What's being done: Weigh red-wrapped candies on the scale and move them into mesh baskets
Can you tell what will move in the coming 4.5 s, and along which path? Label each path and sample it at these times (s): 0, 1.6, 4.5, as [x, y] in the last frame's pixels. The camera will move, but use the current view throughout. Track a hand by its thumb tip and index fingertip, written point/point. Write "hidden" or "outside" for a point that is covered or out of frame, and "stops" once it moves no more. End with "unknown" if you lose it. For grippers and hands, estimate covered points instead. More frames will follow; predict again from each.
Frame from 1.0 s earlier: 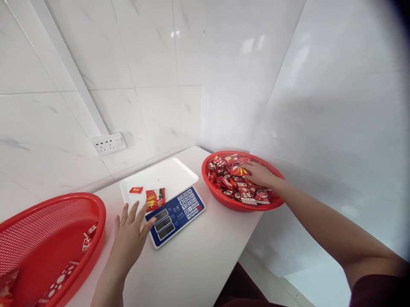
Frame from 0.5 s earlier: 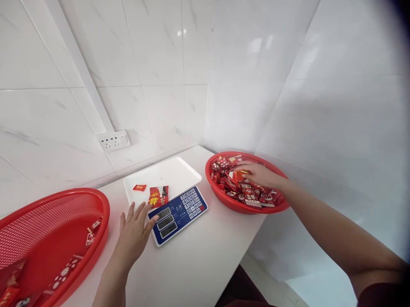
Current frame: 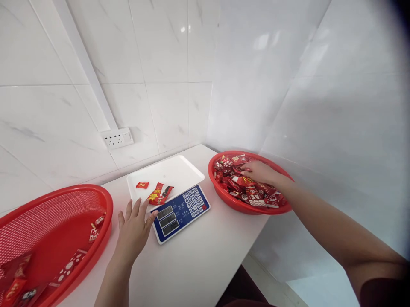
right hand: [241, 172]/[239, 172] [237, 161]/[239, 159] [229, 176]/[227, 172]

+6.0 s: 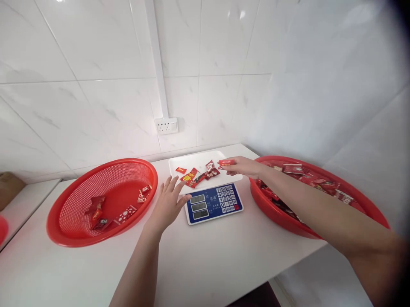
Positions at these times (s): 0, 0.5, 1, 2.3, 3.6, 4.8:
bright red candy packet with pale print: [225, 162] [216, 160] [251, 164] [221, 240] [207, 183] [207, 183]
right hand: [222, 168]/[219, 166] [211, 160]/[209, 164] [246, 167]/[243, 174] [223, 239]/[227, 255] [232, 245]/[224, 251] [223, 256]/[218, 261]

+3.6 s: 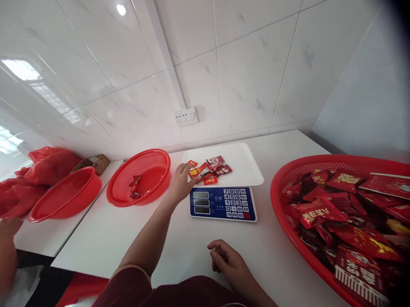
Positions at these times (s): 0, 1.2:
left hand: [200, 176]/[195, 165] [208, 244]/[210, 248]

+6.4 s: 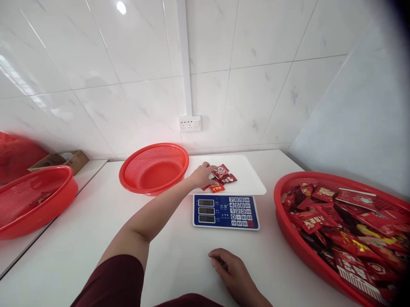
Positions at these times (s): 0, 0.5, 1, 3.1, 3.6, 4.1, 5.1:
red and yellow candy packet: [193, 169] [188, 160] [160, 184] stops
red candy packet with white emblem: [221, 171] [221, 171] [220, 171] [170, 173] stops
flat plain red candy packet: hidden hidden hidden hidden hidden [303, 196] [200, 179]
left hand: [217, 184]/[217, 167] [188, 163]/[189, 157] [223, 191]/[223, 186] unknown
right hand: [213, 258]/[208, 260] [214, 251]/[209, 250] [226, 183]/[217, 172] [198, 164]/[203, 147] [303, 210]/[297, 192] [311, 186]/[308, 178] [286, 163]/[285, 158]

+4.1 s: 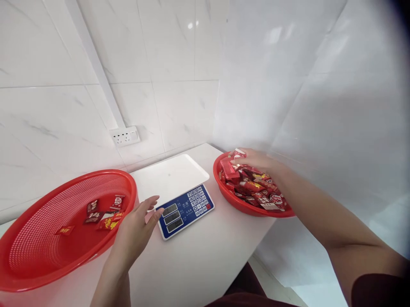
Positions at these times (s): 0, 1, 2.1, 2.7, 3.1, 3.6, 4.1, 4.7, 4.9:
flat plain red candy packet: [229, 171] [155, 194] stops
red and white cartoon candy packet: hidden hidden [267, 174] [278, 167] [273, 172] [207, 166] [175, 175] stops
left hand: [161, 206]/[158, 198] [144, 204]/[142, 196] [154, 205]/[151, 197] [154, 204]/[150, 197] [152, 205]/[148, 197] [152, 207]/[151, 197] [145, 207]/[143, 196] [149, 205]/[147, 195] [150, 205]/[147, 196]
right hand: [230, 163]/[228, 158] [214, 152]/[213, 149] [262, 178]/[266, 171] [266, 150]/[269, 146] [258, 156]/[260, 151] [198, 147]/[198, 146] [229, 158]/[225, 152] [267, 168]/[264, 161] [273, 154]/[273, 148]

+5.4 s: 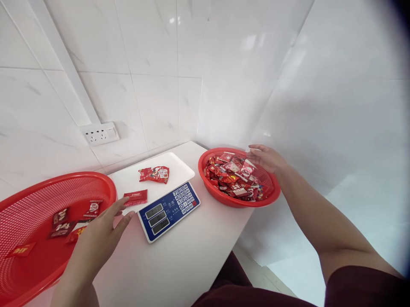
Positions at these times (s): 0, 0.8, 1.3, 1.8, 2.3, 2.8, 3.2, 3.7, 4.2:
flat plain red candy packet: [135, 198] [135, 198] [135, 198] [135, 198] [135, 198] [135, 198] [135, 198] [139, 192] [141, 189]
long pink and white candy packet: [254, 157] hidden hidden hidden [156, 190] [163, 185] [169, 184] stops
left hand: [130, 211]/[127, 199] [132, 213]/[132, 201] [133, 216]/[133, 201] [124, 218]/[124, 203] [121, 218]/[119, 204] [126, 219]/[126, 202] [127, 216]/[128, 203] [150, 202]/[148, 196] [138, 230]/[140, 230]

